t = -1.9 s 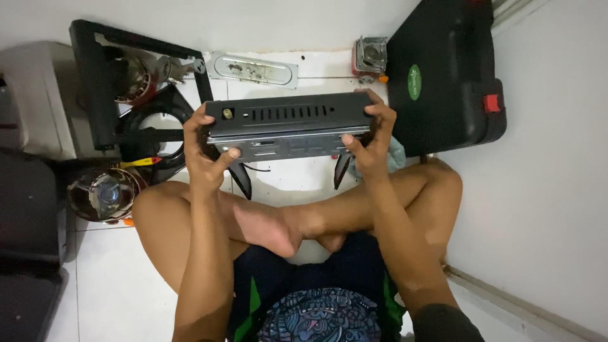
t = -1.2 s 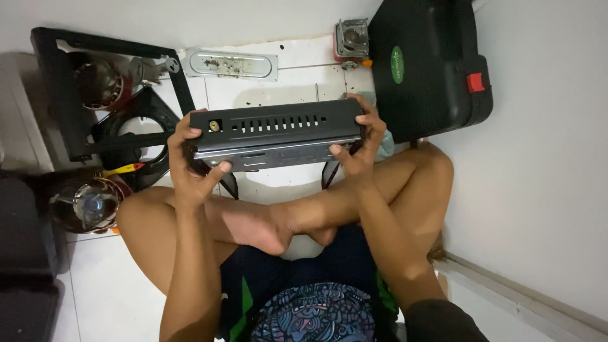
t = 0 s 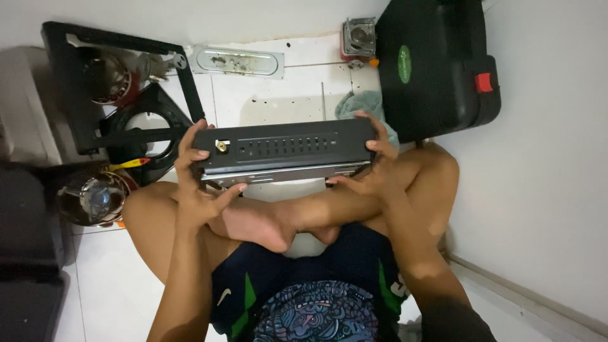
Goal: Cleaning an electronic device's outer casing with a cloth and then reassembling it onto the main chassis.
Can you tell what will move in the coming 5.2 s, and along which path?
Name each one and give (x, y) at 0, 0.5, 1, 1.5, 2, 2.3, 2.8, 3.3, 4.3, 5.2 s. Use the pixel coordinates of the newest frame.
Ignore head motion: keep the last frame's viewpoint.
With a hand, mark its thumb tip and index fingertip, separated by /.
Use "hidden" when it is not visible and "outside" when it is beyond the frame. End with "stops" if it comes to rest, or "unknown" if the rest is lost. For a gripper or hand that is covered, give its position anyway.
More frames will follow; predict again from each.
black portable gas stove body: (285, 152) (292, 147) (290, 152) (287, 152) (292, 158) (278, 165) (281, 164) (250, 138) (247, 153) (240, 146)
left hand: (246, 184)/(205, 160) (239, 174)/(210, 144) (233, 172)/(211, 150) (229, 198)/(174, 161) (276, 183)/(267, 176) (264, 162)/(247, 177) (265, 181)/(274, 157) (230, 166)/(241, 134) (213, 174)/(233, 121) (251, 183)/(214, 181)
right hand: (326, 178)/(368, 143) (331, 170)/(372, 141) (335, 160)/(367, 143) (333, 166)/(369, 147) (334, 179)/(368, 169) (343, 163)/(364, 142) (345, 197)/(387, 202) (329, 165)/(342, 132) (292, 193)/(341, 152) (319, 184)/(333, 138)

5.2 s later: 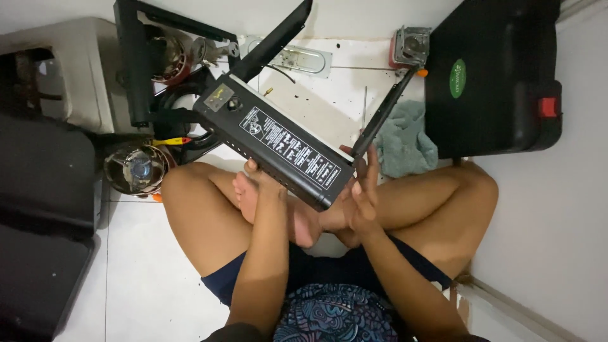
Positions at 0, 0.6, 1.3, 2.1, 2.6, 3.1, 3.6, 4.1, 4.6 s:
black portable gas stove body: (277, 141) (282, 142) (312, 120) (324, 114) (328, 111) (338, 85) (338, 93) (333, 109) (329, 115)
left hand: (280, 178)/(245, 172) (254, 164)/(268, 144) (299, 109)/(283, 126) (322, 101)/(288, 126) (289, 167)/(276, 159) (292, 128)/(256, 63) (291, 135)/(269, 71) (291, 146)/(269, 90) (289, 150)/(263, 100)
right hand: (356, 186)/(374, 143) (331, 218)/(380, 174) (340, 153)/(393, 135) (352, 125)/(371, 120) (362, 121)/(376, 117) (372, 111)/(393, 88) (372, 118)/(390, 90) (362, 136)/(393, 103) (372, 151)/(406, 105)

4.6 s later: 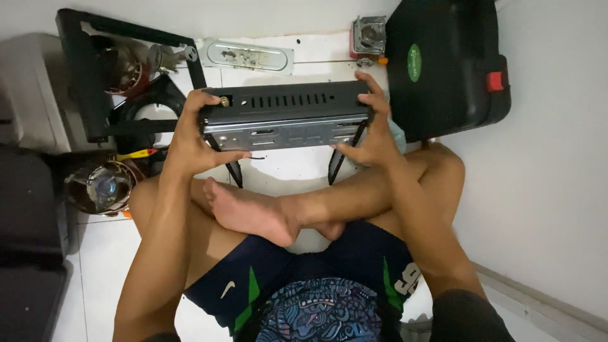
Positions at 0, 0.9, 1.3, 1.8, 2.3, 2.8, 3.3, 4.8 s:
black portable gas stove body: (285, 113) (283, 116) (286, 116) (294, 116) (295, 120) (297, 120) (298, 121) (341, 104)
left hand: (250, 152)/(217, 104) (249, 152)/(217, 110) (248, 154)/(219, 110) (252, 151)/(227, 111) (254, 154)/(226, 112) (255, 153)/(229, 114) (255, 157)/(230, 117) (308, 142)/(326, 102)
right hand: (331, 146)/(358, 97) (328, 146)/(357, 102) (328, 151)/(356, 106) (329, 154)/(364, 107) (330, 153)/(364, 107) (332, 154)/(366, 111) (334, 154)/(367, 109) (367, 113)/(408, 78)

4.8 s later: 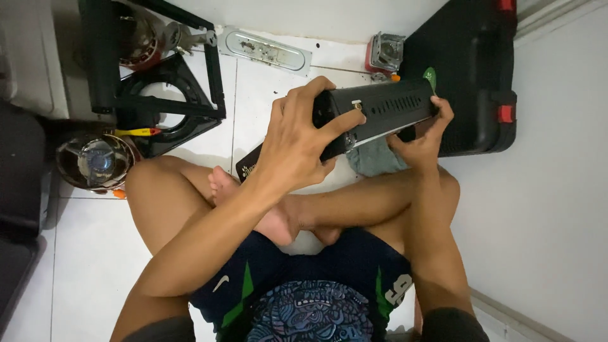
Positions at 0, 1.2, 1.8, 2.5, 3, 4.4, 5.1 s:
black portable gas stove body: (366, 116) (355, 106) (369, 97) (360, 96) (357, 96) (344, 110) (371, 108)
left hand: (332, 149)/(361, 113) (324, 145)/(320, 106) (350, 161)/(350, 119) (361, 152)/(366, 134) (356, 146)/(359, 131) (329, 182)/(298, 107) (332, 191)/(308, 115)
right hand: (384, 127)/(430, 100) (346, 109)/(362, 90) (354, 94)/(392, 78) (339, 104)/(372, 79) (335, 104)/(364, 80) (338, 113)/(356, 93) (367, 93)/(401, 97)

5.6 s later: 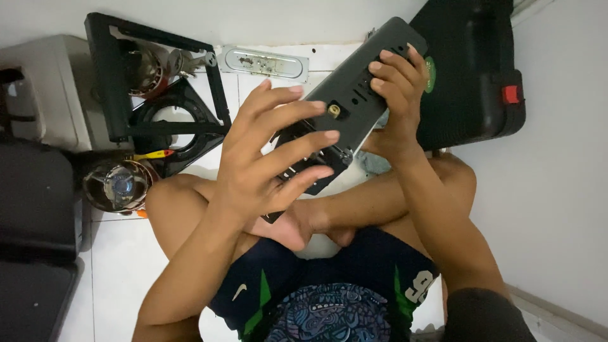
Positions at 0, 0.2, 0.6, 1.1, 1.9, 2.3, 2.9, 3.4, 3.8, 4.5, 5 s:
black portable gas stove body: (347, 106) (350, 106) (344, 104) (343, 104) (331, 110) (329, 112) (325, 111) (321, 112) (321, 119) stops
left hand: (334, 172)/(332, 138) (344, 165)/(347, 138) (341, 164)/(344, 153) (335, 143)/(332, 133) (317, 135)/(315, 127) (310, 137)/(310, 129) (312, 146)/(304, 144) (307, 144)/(302, 149) (314, 155)/(316, 126) (324, 161)/(328, 144) (322, 165)/(328, 151)
right hand: (336, 112)/(370, 88) (332, 116)/(368, 90) (331, 122)/(363, 89) (337, 125)/(360, 85) (333, 116)/(348, 88) (332, 122)/(344, 91) (332, 124)/(341, 93) (326, 124)/(338, 93) (329, 130)/(342, 93) (321, 142)/(334, 99) (324, 134)/(331, 103)

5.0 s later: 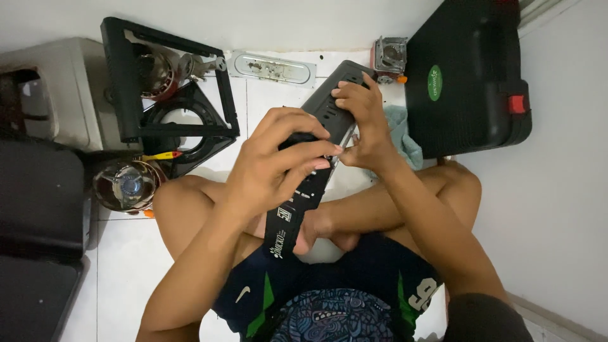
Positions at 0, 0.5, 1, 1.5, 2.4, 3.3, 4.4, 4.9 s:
black portable gas stove body: (327, 123) (326, 125) (328, 123) (327, 123) (327, 123) (325, 123) (335, 113) (359, 74)
left hand: (329, 166)/(336, 153) (314, 154)/(317, 149) (310, 147)/(315, 140) (303, 152)/(313, 131) (313, 148)/(317, 140) (313, 142)/(315, 142) (315, 142)/(313, 113) (293, 94)/(288, 64)
right hand: (330, 137)/(338, 106) (328, 139)/(333, 106) (327, 136)/(333, 102) (329, 135)/(334, 102) (324, 134)/(332, 101) (331, 137)/(327, 98) (339, 118)/(349, 87) (346, 84)/(370, 53)

